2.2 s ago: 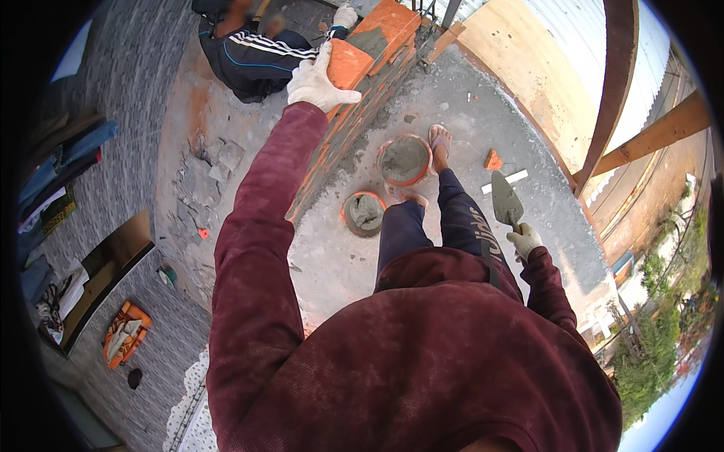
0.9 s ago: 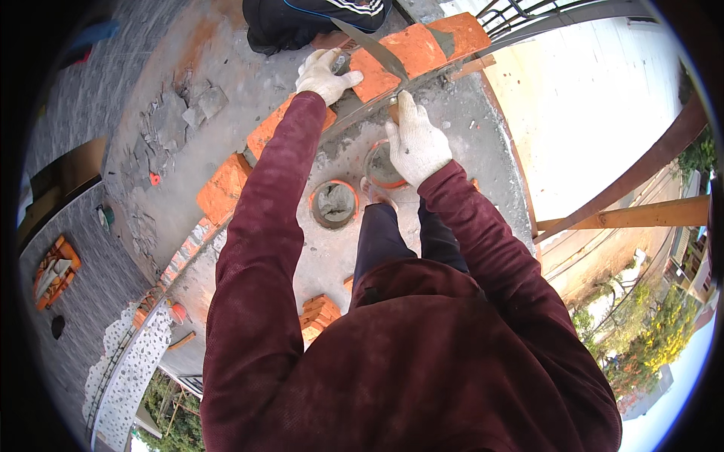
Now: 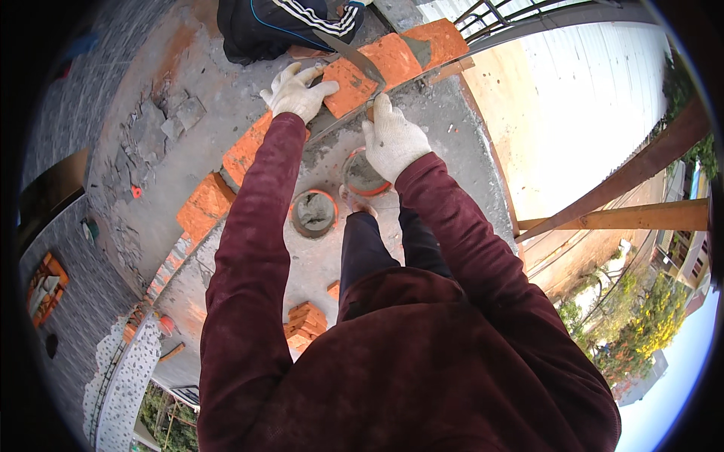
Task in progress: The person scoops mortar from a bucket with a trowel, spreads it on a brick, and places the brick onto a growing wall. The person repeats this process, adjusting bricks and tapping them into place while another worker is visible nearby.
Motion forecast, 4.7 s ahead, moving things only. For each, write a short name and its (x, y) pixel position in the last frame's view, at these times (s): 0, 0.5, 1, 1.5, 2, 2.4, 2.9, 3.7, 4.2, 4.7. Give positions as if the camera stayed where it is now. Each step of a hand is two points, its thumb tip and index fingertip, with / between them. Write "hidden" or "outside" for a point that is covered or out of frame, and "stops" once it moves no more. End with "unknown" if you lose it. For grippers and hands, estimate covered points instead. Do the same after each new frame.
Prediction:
steel trowel with wooden handle: (360, 63) (365, 68) (375, 66) (386, 21) hidden hidden hidden (454, 148) (476, 77) (425, 167)
left hand: (335, 87)/(318, 70) (337, 89)/(322, 69) (340, 84)/(325, 64) (416, 126)/(396, 85) (423, 110)/(399, 93) (427, 112)/(407, 97) (420, 112)/(400, 81) (312, 270)/(301, 264) (341, 283)/(336, 274) (398, 293)/(383, 284)
right hand: (368, 125)/(383, 100) (373, 132)/(387, 107) (388, 133)/(398, 116) (435, 40)/(430, 32) (379, 94)/(383, 86) (351, 120)/(356, 111) (365, 73)/(342, 60) (458, 162)/(458, 149) (488, 91)/(481, 81) (452, 180)/(451, 173)

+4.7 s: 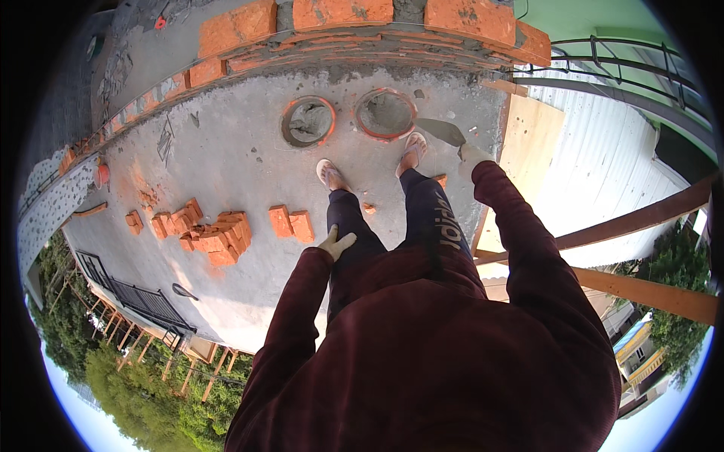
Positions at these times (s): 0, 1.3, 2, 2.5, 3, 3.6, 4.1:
steel trowel with wooden handle: (446, 133) (391, 127) (412, 129) (524, 37) (536, 35) (454, 81) (499, 70)
left hand: (351, 234)/(337, 221) (339, 239)/(330, 222) (319, 221)/(312, 201) (285, 207)/(278, 182) (311, 221)/(305, 200) (332, 198)/(331, 183) (315, 184)/(315, 174)
right hand: (463, 158)/(465, 153) (398, 148)/(400, 145) (392, 179)/(397, 171) (479, 38)/(479, 41) (524, 53)/(514, 39) (459, 77)/(455, 72) (474, 89)/(475, 89)

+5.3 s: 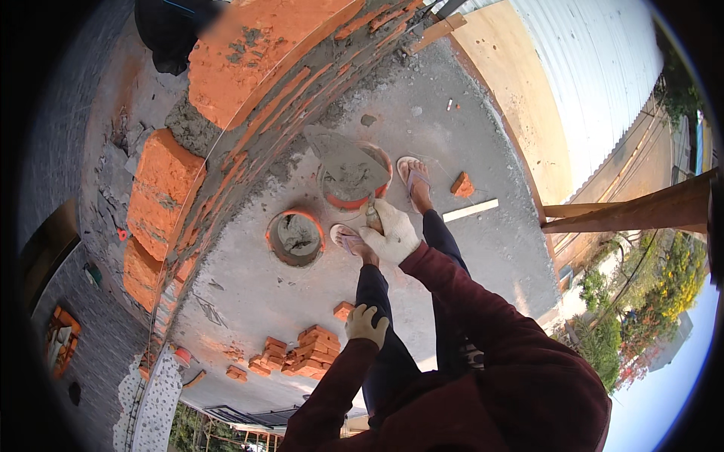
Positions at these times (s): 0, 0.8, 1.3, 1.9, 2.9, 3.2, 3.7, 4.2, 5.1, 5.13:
steel trowel with wooden handle: (353, 172) (375, 165) (360, 176) (425, 207) (558, 55) (470, 20) (551, 63) (527, 25) outside outside
left hand: (385, 320)/(374, 308) (386, 324)/(378, 313) (389, 325)/(381, 314) (358, 307)/(348, 292) (320, 314)/(308, 301) (296, 315)/(286, 299) (317, 317)/(306, 301) (327, 272)/(324, 259) (329, 317)/(322, 303) (339, 320)/(333, 306)
right hand: (365, 227)/(368, 209) (402, 176)/(404, 170) (393, 190)/(392, 178) (469, 281)/(460, 257) (576, 134)/(577, 124) (512, 81)/(510, 78) (579, 137)/(568, 127) outside outside outside

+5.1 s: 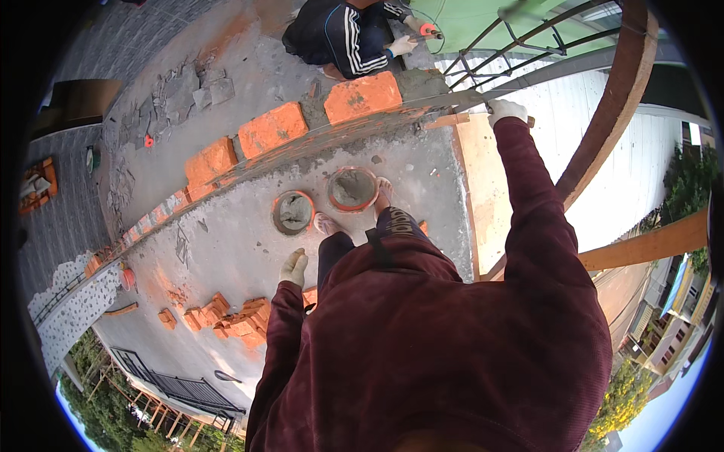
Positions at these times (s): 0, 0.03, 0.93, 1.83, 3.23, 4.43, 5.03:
steel trowel with wooden handle: (462, 101) (465, 100) hidden hidden (266, 305) (335, 331) (388, 287)
broken orange brick: hidden hidden (251, 337) (251, 337) (215, 312) (204, 291) (233, 253)
left hand: (303, 256)/(301, 249) (307, 262)/(306, 255) (350, 330)/(354, 326) (171, 400)/(158, 387) (199, 322)/(204, 313) (171, 289)/(210, 284) (218, 273)/(225, 264)
right hand: (493, 113)/(490, 109) (496, 113)/(494, 110) (395, 165)/(401, 152) (287, 227)/(289, 213) (270, 329)/(272, 329) (319, 337)/(322, 337) (370, 311)/(374, 310)

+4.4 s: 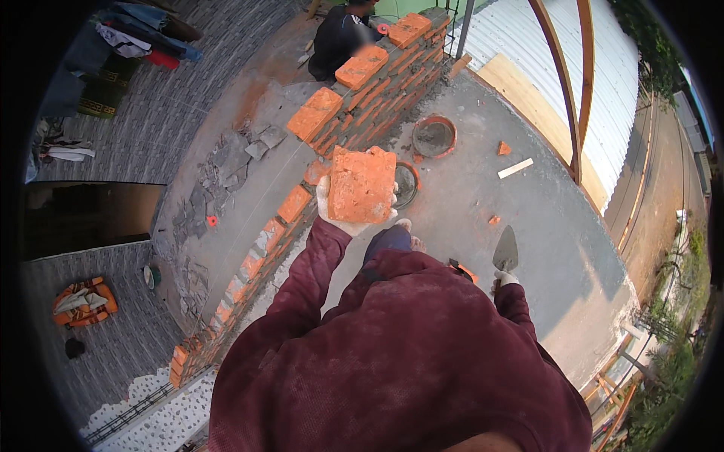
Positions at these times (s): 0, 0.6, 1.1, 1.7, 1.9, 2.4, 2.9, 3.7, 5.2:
steel trowel with wooden handle: (506, 253) (517, 192) (434, 173) (316, 336) (346, 339) (344, 329) (329, 337) (343, 247) (469, 40)
broken orange brick: (362, 186) (366, 210) (432, 351) (410, 357) (415, 350) (417, 331) (417, 331) hidden hidden
orange half brick: (366, 389) (366, 389) (366, 389) (366, 389) (366, 389) (366, 389) (364, 386) (275, 369) (437, 44)
left hand: (320, 176)/(370, 163) (358, 233)/(359, 234) (422, 348)/(428, 366) (404, 355)/(412, 377) (406, 349)/(415, 372) (375, 381)/(394, 393) (363, 387)/(378, 389) (273, 389)/(279, 356) (446, 68)/(412, 37)
right hand: (495, 273)/(497, 273) (519, 229)/(521, 227) (453, 172)/(454, 170) (328, 330)/(330, 325) (351, 336)/(351, 331) (351, 329)/(349, 328) (335, 344)/(334, 340) (369, 272)/(370, 265) (441, 60)/(450, 61)

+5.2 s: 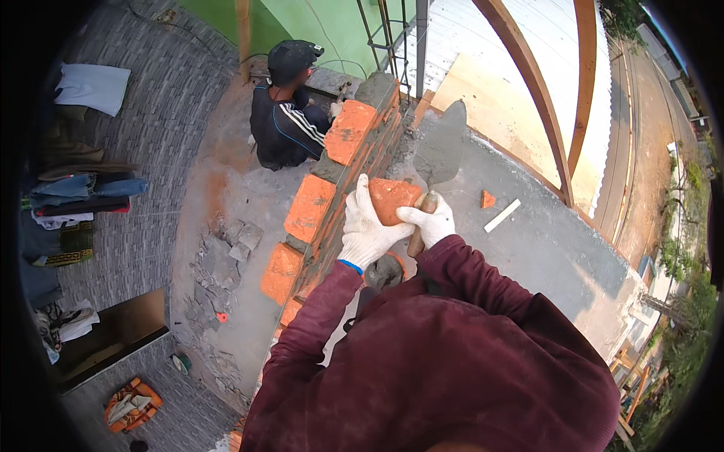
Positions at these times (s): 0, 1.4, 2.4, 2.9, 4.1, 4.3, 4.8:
steel trowel with wooden handle: (438, 156) (508, 196) (451, 113) (377, 77) (379, 82) (380, 81) (381, 73)
orange half brick: (394, 200) (381, 80) stops
left hand: (410, 229)/(359, 177) (388, 96)/(357, 70) (371, 95)/(350, 89) (372, 94)/(355, 91) (377, 94)/(354, 87) stops
right hand: (402, 210)/(415, 199) (503, 220)/(504, 225) (466, 157)/(469, 138) (386, 110)/(394, 98) (377, 108)/(388, 99) (378, 106)/(389, 102) (382, 95)/(392, 97)

